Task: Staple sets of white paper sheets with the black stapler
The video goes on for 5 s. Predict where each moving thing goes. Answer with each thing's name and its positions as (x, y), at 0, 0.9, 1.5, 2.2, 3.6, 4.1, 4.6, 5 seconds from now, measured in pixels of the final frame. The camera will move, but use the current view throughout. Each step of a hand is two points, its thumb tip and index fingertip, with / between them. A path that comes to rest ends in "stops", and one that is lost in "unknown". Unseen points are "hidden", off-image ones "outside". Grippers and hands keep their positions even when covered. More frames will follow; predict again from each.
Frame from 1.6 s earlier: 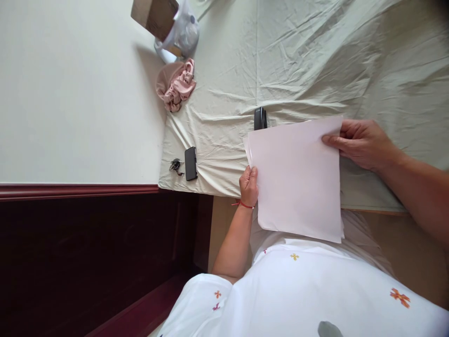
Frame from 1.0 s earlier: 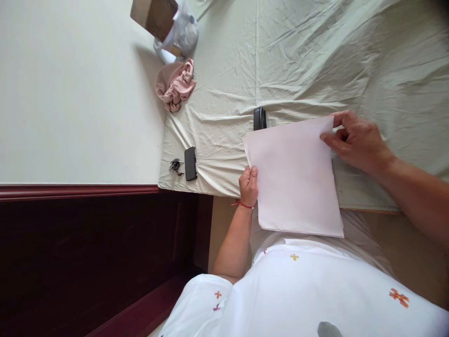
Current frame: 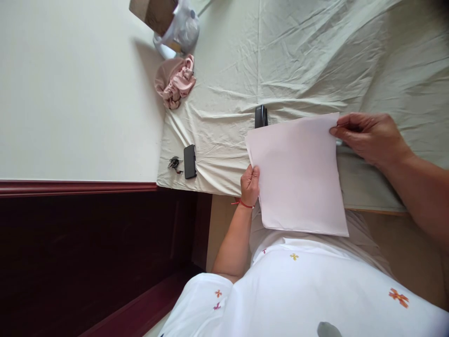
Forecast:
stack of white paper sheets: (297, 175) (296, 175) (294, 170) (313, 175) (314, 179) (317, 177) (321, 170) (323, 174)
left hand: (257, 167)/(262, 165) (255, 166)/(261, 164) (254, 167)/(257, 170) (255, 146)/(259, 152) (264, 148)/(261, 144) (259, 146)/(259, 148) (247, 143)/(254, 149) (263, 146)/(258, 149)
right hand: (331, 132)/(334, 131) (327, 134)/(328, 133) (327, 128)/(326, 117) (324, 134)/(323, 142) (321, 138)/(323, 144) (321, 133)/(333, 144) (334, 125)/(344, 135) (329, 128)/(339, 137)

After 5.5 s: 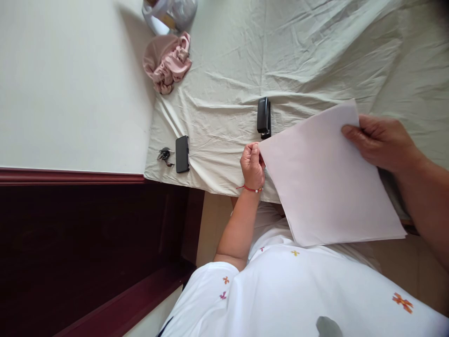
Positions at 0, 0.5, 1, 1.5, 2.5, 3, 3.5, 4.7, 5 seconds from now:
stack of white paper sheets: (328, 177) (324, 178) (311, 176) (316, 175) (320, 177) (320, 161) hidden (318, 159) (321, 159)
left hand: (257, 140)/(259, 148) (267, 141)/(259, 150) (262, 139)/(254, 141) (260, 135)/(257, 134) (253, 149)/(265, 128) (253, 152)/(250, 141) (257, 163)/(281, 163) (260, 157)/(262, 155) (263, 157)/(261, 159)
right hand: (338, 128)/(344, 139) (338, 132)/(341, 138) (332, 140)/(322, 136) (337, 133)/(328, 131) (338, 134)/(330, 132) (349, 128)/(338, 126) unknown

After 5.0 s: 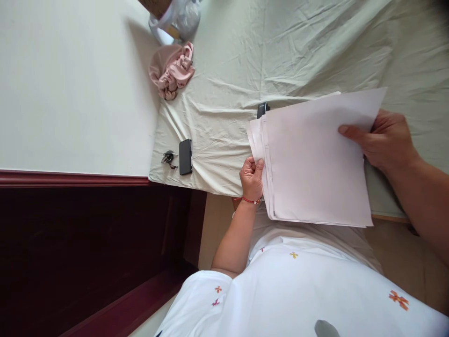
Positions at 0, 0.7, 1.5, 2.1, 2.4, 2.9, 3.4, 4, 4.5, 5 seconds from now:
right hand: (334, 130)/(340, 119) (334, 130)/(340, 126) (337, 127)/(345, 119) (339, 125)/(346, 117) (344, 121)/(349, 117) (341, 122)/(350, 121) (340, 121)/(349, 122) (343, 118)/(352, 118) (335, 129)/(339, 126) (332, 131)/(340, 127)

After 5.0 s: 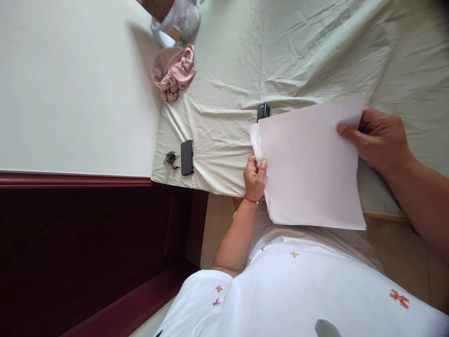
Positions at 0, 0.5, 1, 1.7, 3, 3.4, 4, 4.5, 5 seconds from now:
stack of white paper sheets: (311, 165) (307, 166) (307, 165) (309, 163) (308, 162) (305, 163) (315, 174) stops
left hand: (265, 160)/(264, 162) (266, 160)/(264, 162) (263, 160)/(262, 162) (259, 159)/(263, 161) (264, 160)/(267, 163) (262, 164)/(266, 163) (266, 147)/(257, 119) (263, 136)/(257, 119) (261, 132)/(258, 119)
right hand: (332, 131)/(340, 127) (342, 127)/(349, 105) (342, 129)/(341, 130) (342, 127)/(340, 126) (340, 127)/(337, 126) (339, 123)/(332, 117) (331, 134)/(329, 135) (330, 132)/(325, 137) (333, 131)/(340, 142)

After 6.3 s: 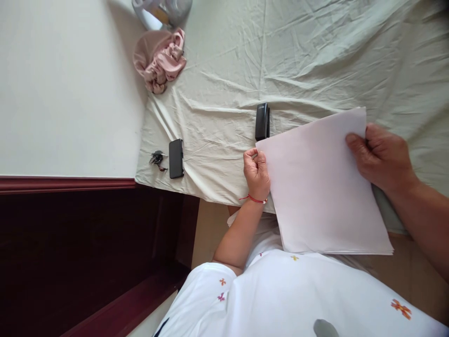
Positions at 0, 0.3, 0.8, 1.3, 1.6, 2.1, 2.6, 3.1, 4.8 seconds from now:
stack of white paper sheets: (323, 186) (323, 186) (322, 187) (321, 187) (320, 189) (310, 189) (312, 192) (317, 192) (317, 188)
left hand: (261, 152)/(260, 153) (259, 153)/(260, 154) (259, 151)/(259, 155) (260, 149)/(260, 154) (260, 148)/(257, 154) (262, 142)/(259, 149) (250, 133)/(254, 141) (264, 132)/(259, 142) (265, 162)/(264, 169)
right hand: (345, 136)/(357, 147) (347, 138)/(357, 148) (346, 139)/(357, 149) (341, 144)/(360, 153) (340, 146)/(351, 154) (342, 148)/(345, 157) (342, 149)/(348, 158) (345, 148)/(347, 158) (337, 146)/(339, 149)

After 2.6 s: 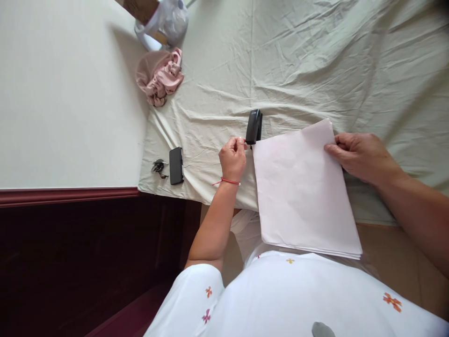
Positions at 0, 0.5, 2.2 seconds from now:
left hand: (242, 138)/(246, 145) (255, 136)/(251, 146) (255, 164)/(257, 171)
right hand: (327, 148)/(334, 157) (330, 147)/(333, 156) (320, 145)/(324, 148)

